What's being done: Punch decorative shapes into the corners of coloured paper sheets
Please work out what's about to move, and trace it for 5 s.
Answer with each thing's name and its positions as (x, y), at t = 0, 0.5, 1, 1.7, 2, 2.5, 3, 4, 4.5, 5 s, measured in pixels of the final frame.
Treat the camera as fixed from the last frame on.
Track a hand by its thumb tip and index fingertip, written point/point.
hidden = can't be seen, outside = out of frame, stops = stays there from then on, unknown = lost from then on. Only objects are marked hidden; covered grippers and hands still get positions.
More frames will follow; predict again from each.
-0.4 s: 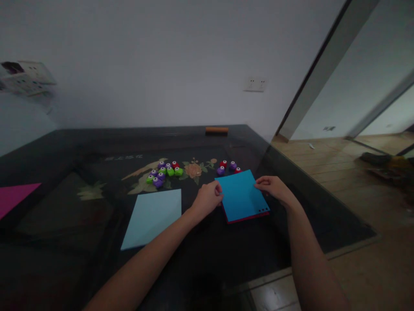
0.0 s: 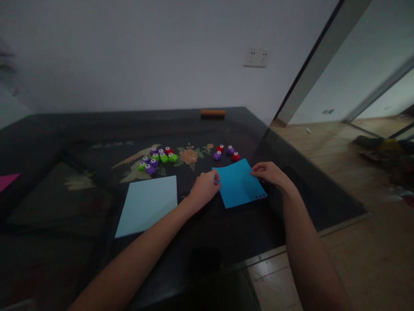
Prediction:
left hand: (218, 185)/(220, 183) (218, 184)/(220, 182) (218, 184)/(221, 183) (235, 208)/(238, 192) (234, 206)/(239, 192) (233, 204)/(237, 194) (233, 204)/(238, 192) (142, 175)/(147, 171) (142, 184)/(148, 180) (150, 190)/(150, 178)
right hand: (251, 174)/(252, 173) (251, 174)/(252, 173) (251, 175)/(252, 173) (252, 170)/(253, 169) (248, 165)/(241, 162) (244, 166)/(238, 164) (246, 165)/(239, 161) (246, 163)/(241, 162) (238, 158)/(235, 156) (170, 189)/(170, 172)

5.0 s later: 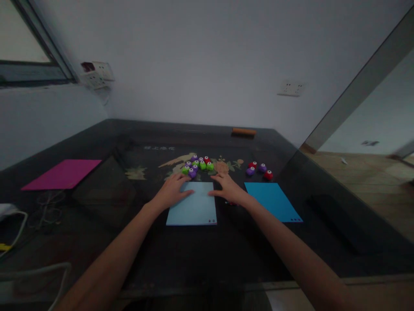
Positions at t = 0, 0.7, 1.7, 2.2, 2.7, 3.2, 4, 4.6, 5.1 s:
pale blue paper sheet: (193, 203) (193, 203) (194, 200) (196, 184) (201, 173) (201, 172) (183, 157) (171, 155) (174, 153)
left hand: (193, 191)/(192, 181) (193, 195)/(193, 181) (187, 179)/(184, 178) (186, 174)/(182, 167) (191, 183)/(192, 184) (197, 191)/(193, 194) (187, 175)/(184, 180) (181, 171)/(181, 176) (182, 170)/(184, 179)
right hand: (209, 193)/(209, 178) (207, 197)/(208, 181) (210, 190)/(214, 187) (212, 182)/(217, 186) (219, 173)/(221, 176) (219, 173)/(223, 176) (221, 170)/(219, 175) (213, 165)/(214, 168) (205, 160)/(208, 161)

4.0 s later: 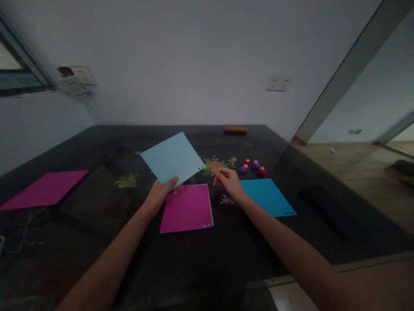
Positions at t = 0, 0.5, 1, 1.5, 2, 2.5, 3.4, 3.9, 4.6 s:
pale blue paper sheet: (173, 161) (162, 160) (165, 158) (173, 159) (181, 164) (195, 172) (192, 174) stops
red craft punch: (200, 161) (200, 161) (205, 163) (211, 165) (218, 167) (224, 192) (227, 189) stops
left hand: (179, 178)/(177, 184) (172, 175)/(173, 180) (173, 174)/(177, 183) (179, 176)/(181, 187) (188, 184)/(186, 186) (202, 195)/(201, 206) stops
right hand: (214, 170)/(212, 176) (205, 166)/(207, 169) (198, 161)/(201, 161) (200, 159)/(202, 160) (215, 171)/(217, 169) (221, 198)/(221, 188) (226, 194)/(225, 186) stops

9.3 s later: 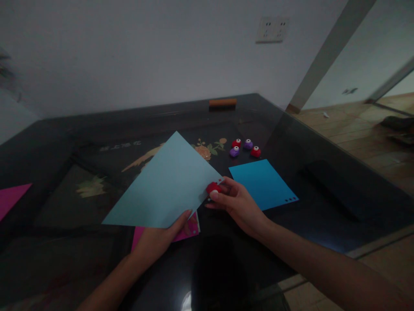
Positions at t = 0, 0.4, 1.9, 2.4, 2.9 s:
left hand: (184, 210)/(182, 199) (184, 210)/(184, 200) (184, 215)/(185, 208) (184, 216)/(186, 211) (184, 218)/(185, 213)

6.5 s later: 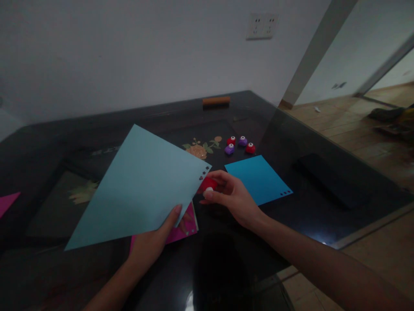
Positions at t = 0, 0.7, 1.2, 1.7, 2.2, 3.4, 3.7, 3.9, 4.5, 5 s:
pale blue paper sheet: (140, 188) (136, 183) (136, 181) (137, 180) (141, 180) (149, 176) (153, 177) (152, 177) (153, 178) (166, 178)
red craft punch: (208, 187) (218, 172) (221, 174) (218, 179) (217, 182) (256, 137) (249, 144) (242, 147) (237, 144) hidden
left hand: (177, 207)/(174, 210) (177, 201)/(180, 222) (177, 202)/(179, 223) (178, 202)/(179, 224) (177, 204)/(179, 224) (175, 204)/(180, 215) (175, 204)/(182, 214) stops
right hand: (204, 195)/(205, 179) (222, 165)/(209, 171) (221, 166)/(215, 179) (215, 177)/(216, 183) (213, 181)/(213, 184) (251, 136)/(252, 136) (242, 147)/(244, 144) (237, 151)/(238, 147) (235, 146)/(234, 142) (233, 154)/(230, 155)

